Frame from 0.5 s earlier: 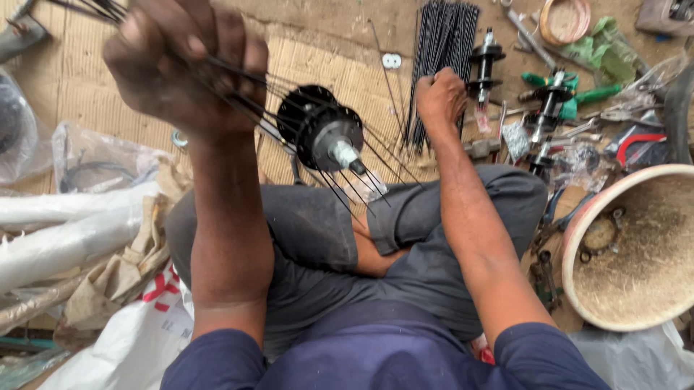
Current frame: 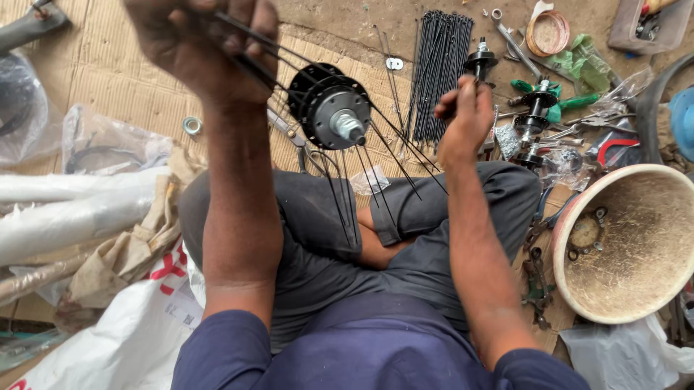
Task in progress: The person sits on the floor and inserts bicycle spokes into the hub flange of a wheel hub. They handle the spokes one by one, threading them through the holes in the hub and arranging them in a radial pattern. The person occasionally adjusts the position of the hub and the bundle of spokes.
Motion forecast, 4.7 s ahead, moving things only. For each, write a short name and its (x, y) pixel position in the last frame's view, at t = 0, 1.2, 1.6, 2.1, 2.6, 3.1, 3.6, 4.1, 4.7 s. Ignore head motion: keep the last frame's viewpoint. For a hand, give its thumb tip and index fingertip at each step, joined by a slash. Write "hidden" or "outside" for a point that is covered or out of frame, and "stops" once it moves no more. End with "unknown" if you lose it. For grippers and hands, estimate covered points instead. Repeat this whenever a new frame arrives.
black wheel hub with spokes: (330, 107) (350, 137) (352, 134) (352, 141) (354, 129) (352, 125) (351, 125) (347, 125) (349, 120)
small bunch of black spokes: (475, 95) (435, 212) (574, 296) (495, 262) (541, 246) (594, 229) (499, 186) (570, 185) (458, 124)
left hand: (165, 19)/(199, 12) (190, 9)/(250, 44) outside/(232, 32) outside/(240, 31) outside/(236, 20) outside/(235, 20) outside/(231, 18) outside/(226, 27) outside/(226, 20)
right hand: (451, 90)/(443, 90) (417, 186)/(425, 172) (556, 294)/(547, 241) (432, 215)/(443, 190) (468, 205)/(484, 177) (570, 232)/(636, 185) (426, 133)/(453, 110) (567, 203)/(607, 91) (415, 138)/(440, 64)

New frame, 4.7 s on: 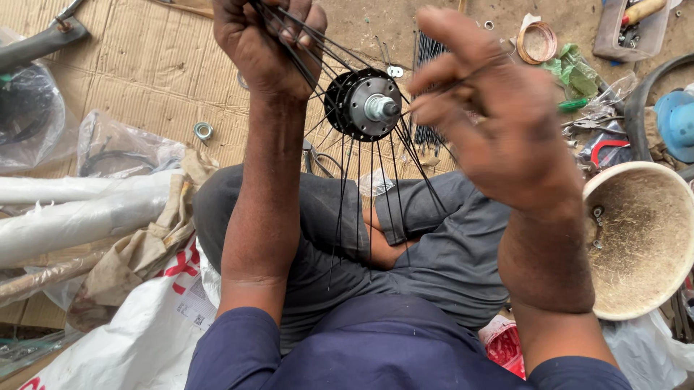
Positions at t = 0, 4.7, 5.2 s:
black wheel hub with spokes: (363, 104) hidden (374, 83)
small bunch of black spokes: (472, 78) (488, 127) (493, 135)
right hand: (433, 96)/(457, 23) (465, 143)/(457, 127) (497, 146)/(490, 118)

